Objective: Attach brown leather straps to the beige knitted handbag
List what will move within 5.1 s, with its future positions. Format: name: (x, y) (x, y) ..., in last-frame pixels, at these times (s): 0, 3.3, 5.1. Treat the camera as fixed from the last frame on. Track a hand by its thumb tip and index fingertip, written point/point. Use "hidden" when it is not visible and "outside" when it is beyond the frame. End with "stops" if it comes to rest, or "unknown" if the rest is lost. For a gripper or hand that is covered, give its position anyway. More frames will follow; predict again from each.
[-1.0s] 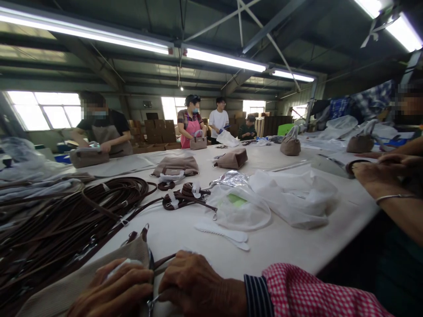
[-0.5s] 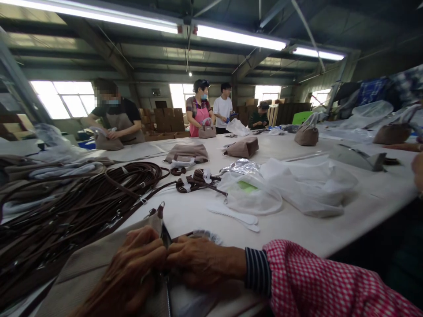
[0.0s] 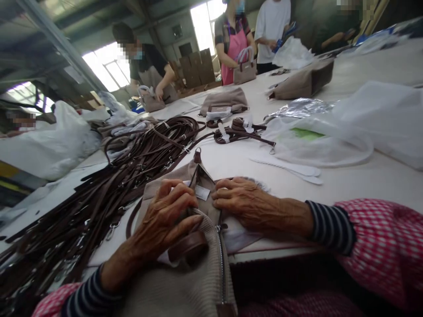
beige knitted handbag: (188, 255) (175, 232) (182, 216)
left hand: (200, 214)/(197, 210) (176, 197)/(172, 202) (181, 191)/(185, 193)
right hand: (227, 207)/(220, 213) (198, 210)/(189, 204) (183, 187)/(185, 180)

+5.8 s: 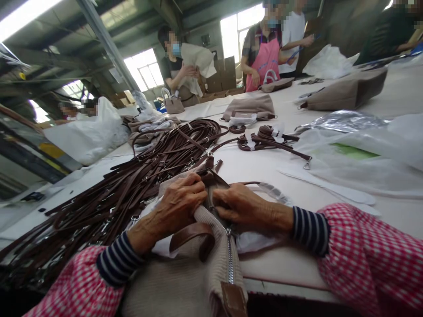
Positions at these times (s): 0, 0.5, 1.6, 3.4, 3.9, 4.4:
beige knitted handbag: (195, 255) (197, 241) (195, 258) hidden hidden (197, 217)
small green tag: hidden hidden hidden hidden (359, 149) (361, 127)
right hand: (218, 209)/(222, 210) (215, 212)/(211, 205) (220, 211)/(221, 210) (365, 160)/(351, 161) (370, 150)/(370, 152) (360, 119)/(371, 123)

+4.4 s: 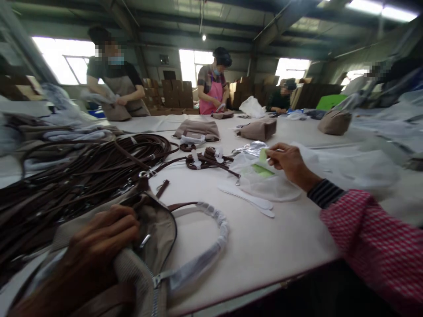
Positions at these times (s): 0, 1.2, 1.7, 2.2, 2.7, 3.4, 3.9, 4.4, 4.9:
beige knitted handbag: (122, 260) (129, 232) (122, 316) (120, 309) outside (123, 308) (120, 310) outside (128, 303)
small green tag: (263, 156) hidden hidden (146, 231) (147, 232) (146, 228) (146, 230) hidden hidden
left hand: (132, 242)/(136, 244) (133, 239)/(146, 227) (140, 235)/(136, 243) (137, 237)/(138, 244) (141, 237)/(141, 243) (139, 237)/(141, 244) (138, 238)/(140, 244) (136, 236)/(140, 242) (137, 232)/(137, 246)
right hand: (262, 151)/(267, 154) (144, 227)/(145, 222) (144, 223)/(149, 226) (157, 231)/(157, 236) (157, 247)/(160, 245) (164, 246)/(158, 245) (161, 246)/(150, 244) unknown

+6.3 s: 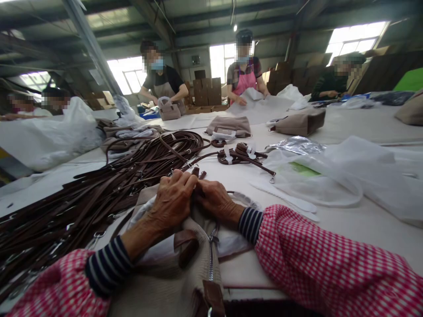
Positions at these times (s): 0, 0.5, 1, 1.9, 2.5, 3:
beige knitted handbag: (175, 260) (176, 251) (176, 247) (176, 232) (175, 237) (176, 231)
brown leather strap with metal clip: (250, 160) (250, 160) (250, 160) (250, 160) (248, 157) (250, 175)
right hand: (197, 196)/(194, 194) (197, 197)/(188, 190) (203, 188)/(195, 185) (275, 195)/(274, 195) (251, 160)/(250, 161) (300, 161)/(302, 167)

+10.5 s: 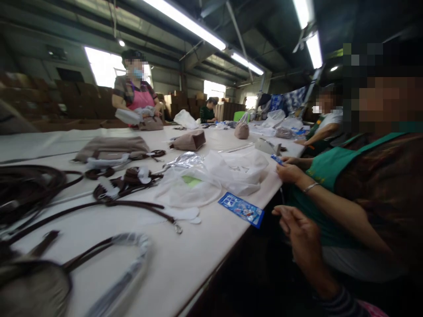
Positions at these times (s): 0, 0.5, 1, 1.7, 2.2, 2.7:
right hand: (278, 207)/(272, 211) (137, 269)/(108, 267) (54, 273)/(54, 276) (52, 274)/(54, 278) (44, 279)/(42, 289) outside

